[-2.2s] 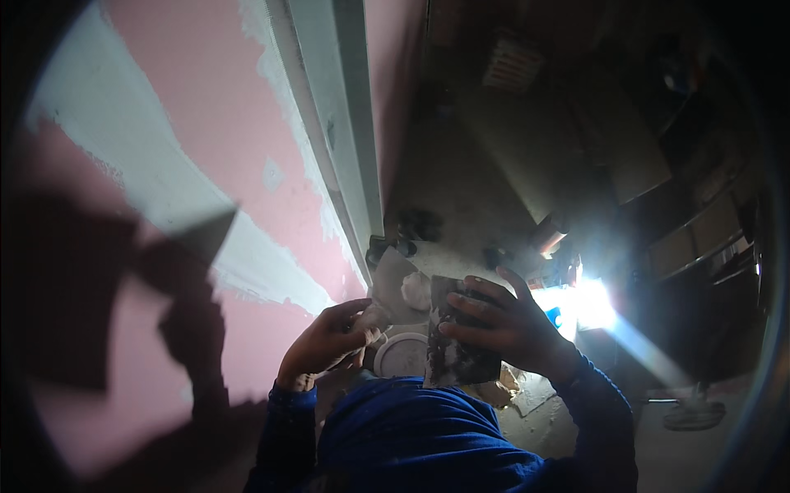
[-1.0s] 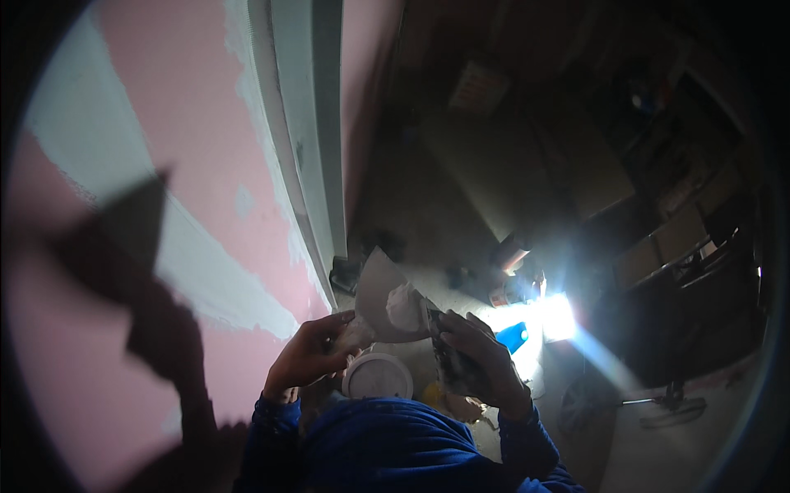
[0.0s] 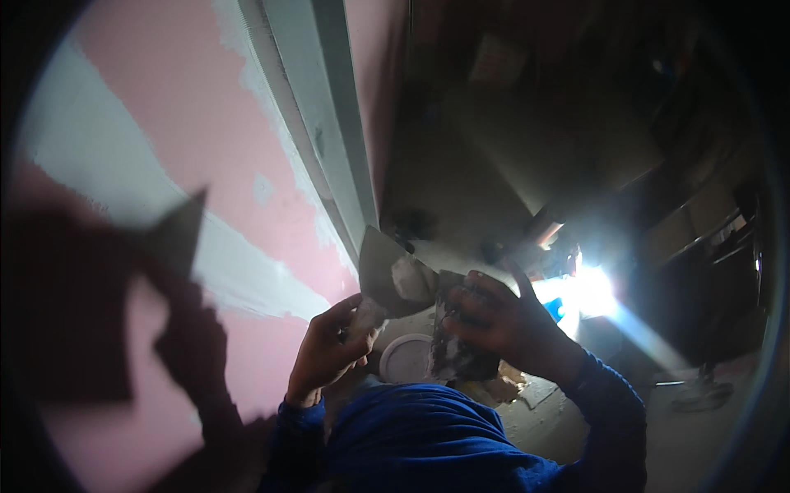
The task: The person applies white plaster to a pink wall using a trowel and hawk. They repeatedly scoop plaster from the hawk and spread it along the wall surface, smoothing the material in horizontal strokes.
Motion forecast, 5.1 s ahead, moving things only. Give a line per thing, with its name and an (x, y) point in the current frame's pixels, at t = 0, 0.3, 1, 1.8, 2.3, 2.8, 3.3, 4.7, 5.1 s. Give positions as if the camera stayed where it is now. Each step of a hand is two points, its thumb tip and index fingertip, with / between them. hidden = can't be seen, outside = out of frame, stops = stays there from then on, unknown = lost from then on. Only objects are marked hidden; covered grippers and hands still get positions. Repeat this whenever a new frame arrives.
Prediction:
wide putty knife with handle: (391, 279) (301, 297) (287, 366) (286, 359) (271, 367) (311, 345) (263, 400) (298, 369) (300, 365)
rectangular metal plastering scraper: (463, 329) (464, 262) (358, 260) (356, 250) (351, 232) (354, 259) (351, 245) (381, 255) (367, 257)
left hand: (372, 329)/(369, 298) (299, 341)/(305, 325) (290, 384)/(284, 376) (320, 315)/(318, 313) (334, 232)/(333, 223) (348, 259)/(352, 250) (345, 246)/(347, 242) (311, 370)/(316, 366) (311, 373)/(315, 367)
right hand: (479, 333)/(452, 323) (455, 271)/(446, 256) (346, 265)/(345, 262) (343, 248)/(342, 244) (331, 225)/(335, 223) (357, 258)/(351, 252) (363, 244)/(354, 243) (392, 253)/(387, 252) (355, 258)/(352, 256)

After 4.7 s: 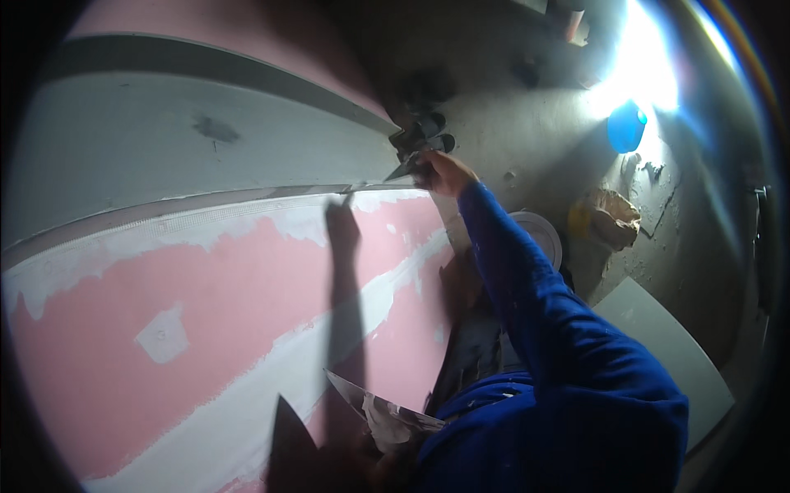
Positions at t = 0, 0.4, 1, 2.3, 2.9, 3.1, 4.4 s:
wide putty knife with handle: (384, 419) (383, 413) (387, 414) (368, 430) (362, 442) (371, 434) (391, 422)
rectangular metal plastering scraper: (405, 168) (390, 182) (369, 181) (347, 179) (324, 204) (376, 194) (388, 181)
left hand: (398, 413)/(402, 397) (399, 416)/(402, 399) (404, 428)/(405, 410) (405, 436)/(403, 413) (398, 443)/(396, 417) (396, 444)/(394, 419) (394, 459)/(395, 428)
right hand: (417, 156)/(409, 158) (377, 195)/(374, 193) (347, 191)/(348, 186) (320, 193)/(324, 184) (306, 220)/(297, 219) (366, 207)/(359, 207) (381, 199)/(380, 194)

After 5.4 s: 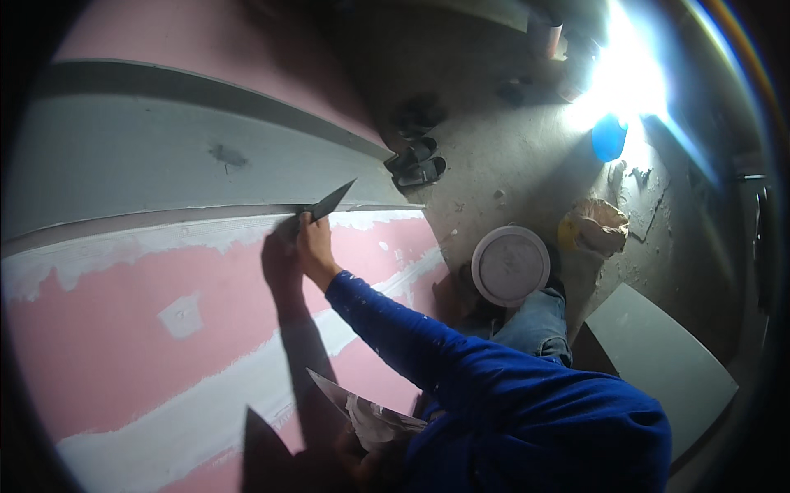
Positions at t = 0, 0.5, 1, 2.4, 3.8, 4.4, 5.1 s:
wide putty knife with handle: (368, 417) (360, 446) (381, 421) (385, 417) (371, 441) (473, 332) (508, 381)
rectangular metal plastering scraper: (330, 201) (296, 218) (374, 212) (372, 204) (316, 236) (565, 405) (585, 302)
left hand: (396, 405)/(390, 382) (379, 450)/(376, 425) (384, 445)/(386, 423) (392, 442)/(389, 421) (388, 467)/(386, 435) (457, 405)/(445, 347) (520, 431)/(497, 395)
right hand: (304, 214)/(304, 209) (282, 236)/(275, 235) (372, 219)/(364, 218) (360, 212)/(357, 208) (307, 271)/(304, 255) (539, 405)/(514, 417) (604, 304)/(572, 293)

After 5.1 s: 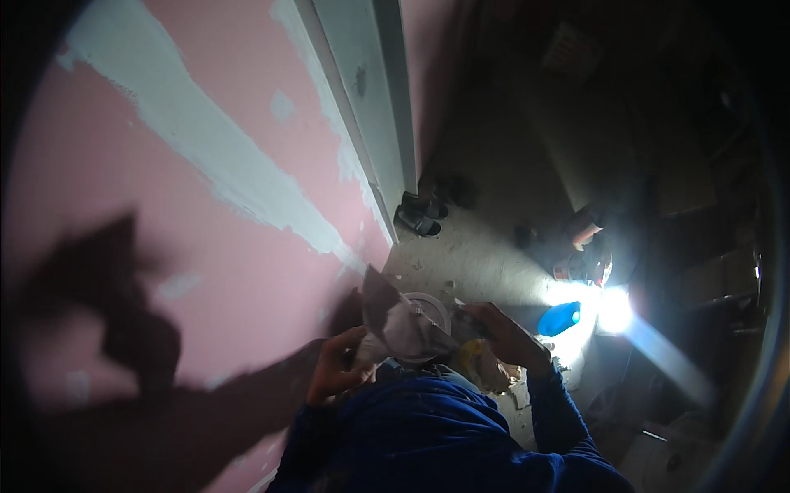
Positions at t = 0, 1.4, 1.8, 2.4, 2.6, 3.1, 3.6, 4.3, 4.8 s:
wide putty knife with handle: (395, 323) (149, 244) (148, 250) (162, 229) (166, 227) (201, 228) (411, 311) (404, 268) (406, 238)
rectangular metal plastering scraper: (469, 328) (526, 330) (541, 323) (579, 316) (577, 290) (546, 279) (506, 352) (475, 303) (445, 237)
left hand: (374, 367)/(378, 330) (173, 268)/(153, 251) (167, 269)/(153, 259) (180, 260)/(155, 254) (184, 256)/(159, 246) (223, 271)/(203, 257) (402, 330)/(400, 335) (395, 291)/(390, 283) (399, 260)/(393, 247)
right hand: (478, 343)/(466, 312) (523, 342)/(522, 340) (538, 340)/(539, 333) (581, 324)/(580, 313) (583, 303)/(581, 290) (549, 289)/(540, 282) (505, 355)/(482, 362) (470, 312)/(470, 308) (445, 242)/(447, 235)

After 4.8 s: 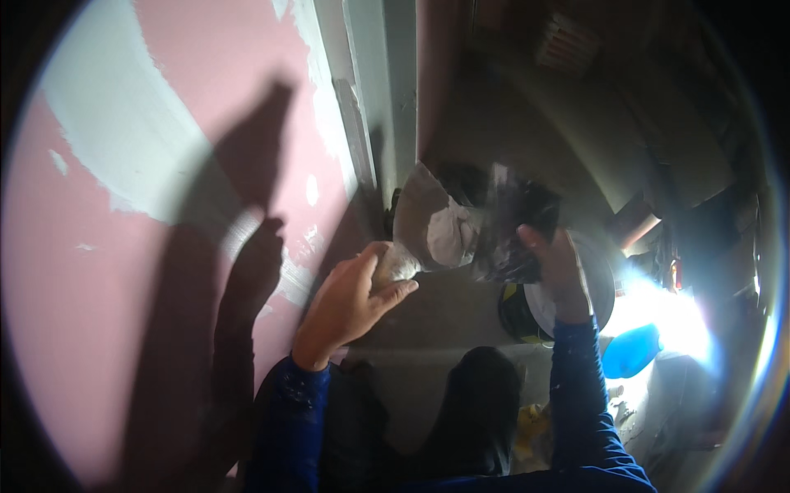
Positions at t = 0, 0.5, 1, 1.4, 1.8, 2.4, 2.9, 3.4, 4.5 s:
wide putty knife with handle: (428, 227) (421, 274) (412, 277) (392, 273) (366, 253) (647, 369) (611, 461) hidden (639, 428)
rectangular metal plastering scraper: (516, 226) (506, 234) (482, 278) (467, 288) (485, 267) (319, 251) (297, 254) (217, 130) (369, 261)
left hand: (411, 288)/(392, 255) (402, 327)/(390, 308) (391, 324)/(387, 312) (384, 323)/(379, 315) (359, 311)/(355, 304) (574, 485)/(576, 409) outside/(553, 461) outside outside/(570, 443)
right hand: (522, 234)/(516, 222) (494, 257)/(486, 233) (492, 293)/(471, 259) (491, 300)/(462, 291) (500, 275)/(479, 260) (335, 245)/(318, 237) (301, 222)/(292, 223) (221, 74)/(212, 91) (368, 269)/(364, 256)

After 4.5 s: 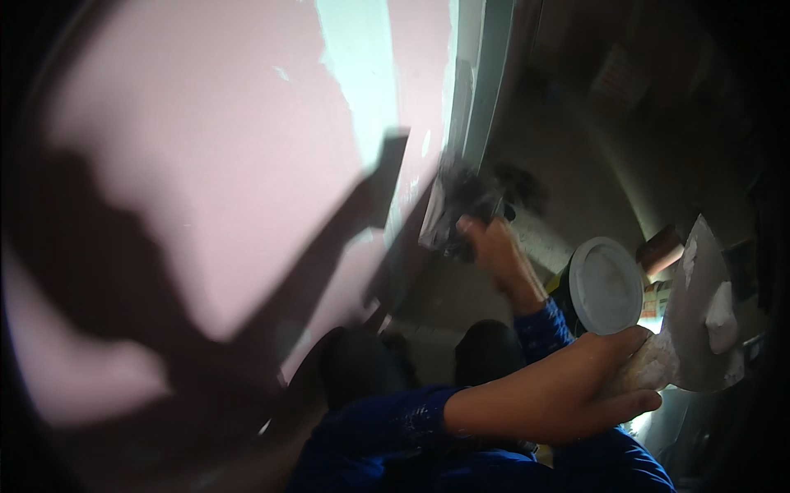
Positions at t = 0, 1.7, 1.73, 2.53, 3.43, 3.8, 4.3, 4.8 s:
wide putty knife with handle: (701, 318) (674, 320) (674, 319) (647, 329) (695, 348) (530, 222) (512, 223) (493, 165)
rectangular metal plastering scraper: (462, 212) (449, 213) (449, 226) (418, 276) (471, 150) (643, 193) (568, 268) (459, 280)
left hand: (651, 402)/(647, 354) (633, 392)/(625, 359) (632, 390)/(623, 358) (609, 390)/(599, 356) (624, 430)/(630, 376) (511, 284)/(493, 261) (499, 270)/(481, 256) (471, 208)/(466, 211)
right hand: (462, 218)/(456, 208) (444, 224)/(437, 221) (444, 239)/(440, 237) (414, 284)/(413, 284) (502, 144)/(475, 134) (631, 219)/(623, 214) (583, 278)/(559, 273) (464, 292)/(457, 286)

